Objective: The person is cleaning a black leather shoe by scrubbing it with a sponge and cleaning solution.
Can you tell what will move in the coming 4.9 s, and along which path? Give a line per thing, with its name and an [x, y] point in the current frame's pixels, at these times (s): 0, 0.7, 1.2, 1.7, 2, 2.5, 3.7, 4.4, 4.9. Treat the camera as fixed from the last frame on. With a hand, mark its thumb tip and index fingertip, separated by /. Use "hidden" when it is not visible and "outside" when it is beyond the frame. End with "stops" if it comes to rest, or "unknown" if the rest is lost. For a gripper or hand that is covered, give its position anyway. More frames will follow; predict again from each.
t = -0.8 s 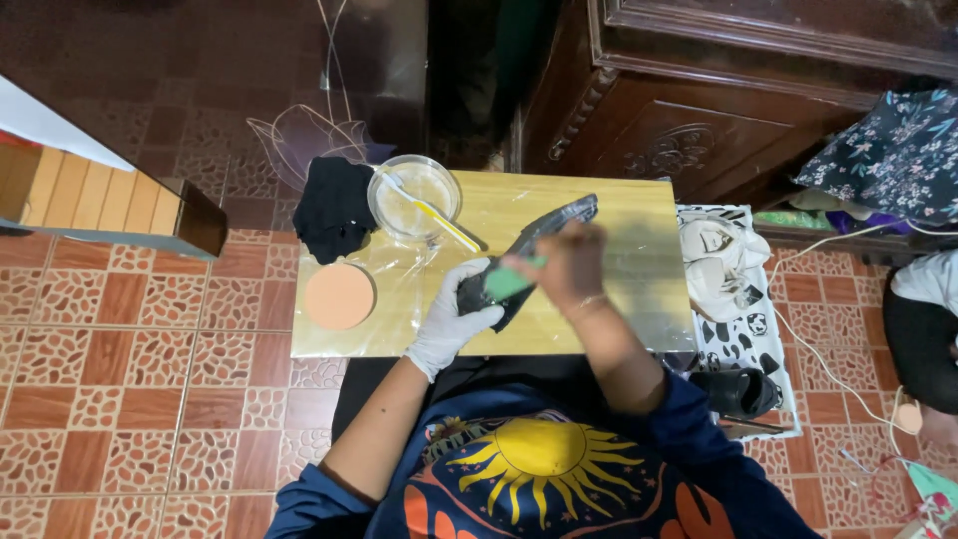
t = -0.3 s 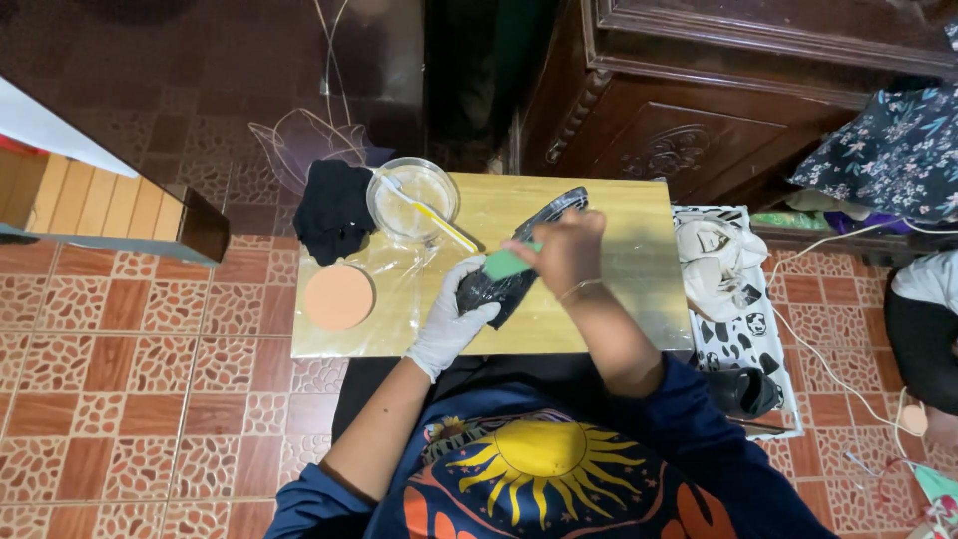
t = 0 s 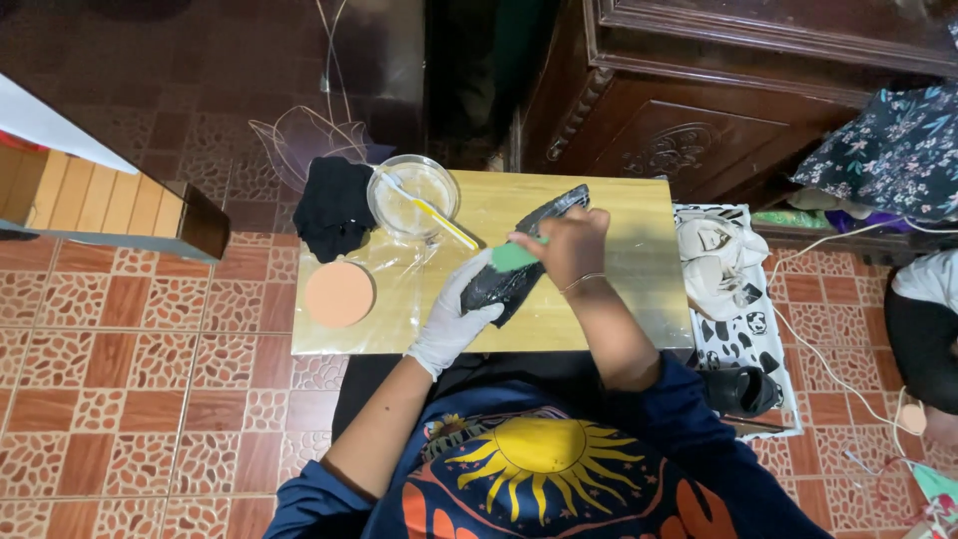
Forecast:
green scrub brush: [524, 253] [521, 262] [525, 259] [488, 308] [501, 282] [502, 290] [552, 259] [545, 263] [535, 273]
right hand: [514, 241]/[545, 240] [510, 248]/[542, 250] [515, 248]/[548, 251] [474, 297]/[503, 289] [491, 267]/[519, 266] [489, 281]/[518, 275] [548, 244]/[576, 255] [545, 247]/[572, 257] [533, 257]/[565, 264]

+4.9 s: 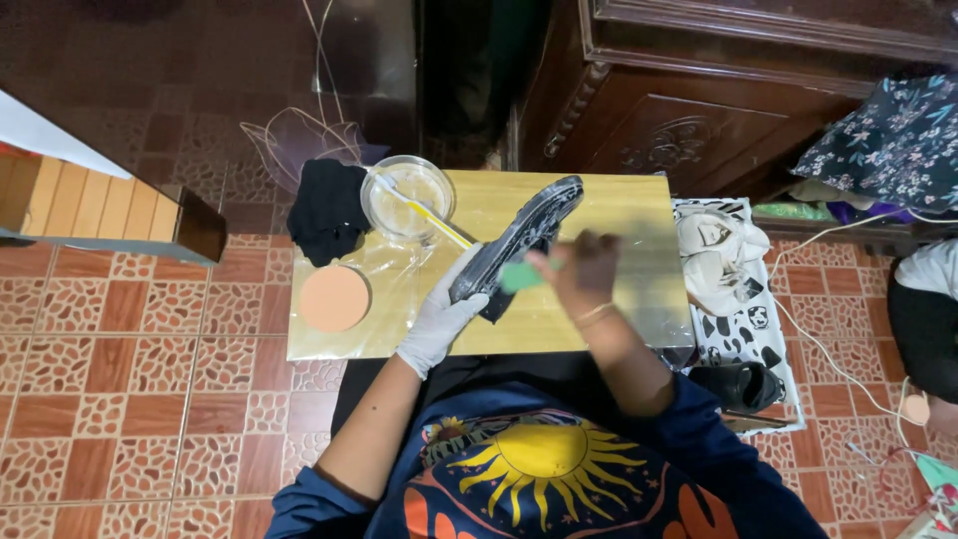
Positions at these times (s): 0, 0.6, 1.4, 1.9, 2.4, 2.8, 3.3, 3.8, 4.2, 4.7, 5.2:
black leather shoe: [516, 243] [517, 243] [518, 242] [523, 251] [528, 252] stops
green scrub brush: [531, 273] [543, 273] [520, 303] [524, 285] [543, 264] [549, 255] [536, 271] [507, 291] [510, 277] [528, 261] [514, 270]
left hand: [493, 300]/[479, 249] [492, 299]/[478, 247] [483, 288]/[478, 246] [500, 317]/[488, 258] [505, 325]/[496, 265] [505, 325]/[498, 265] [505, 325]/[497, 267] stops
right hand: [529, 257]/[561, 263] [537, 256]/[568, 266] [511, 292]/[539, 289] [515, 269]/[547, 270] [538, 244]/[571, 257] [549, 234]/[575, 251] [535, 253]/[558, 255] [517, 279]/[507, 268] [500, 277]/[509, 268] [520, 247]/[530, 252] [489, 281]/[495, 281]

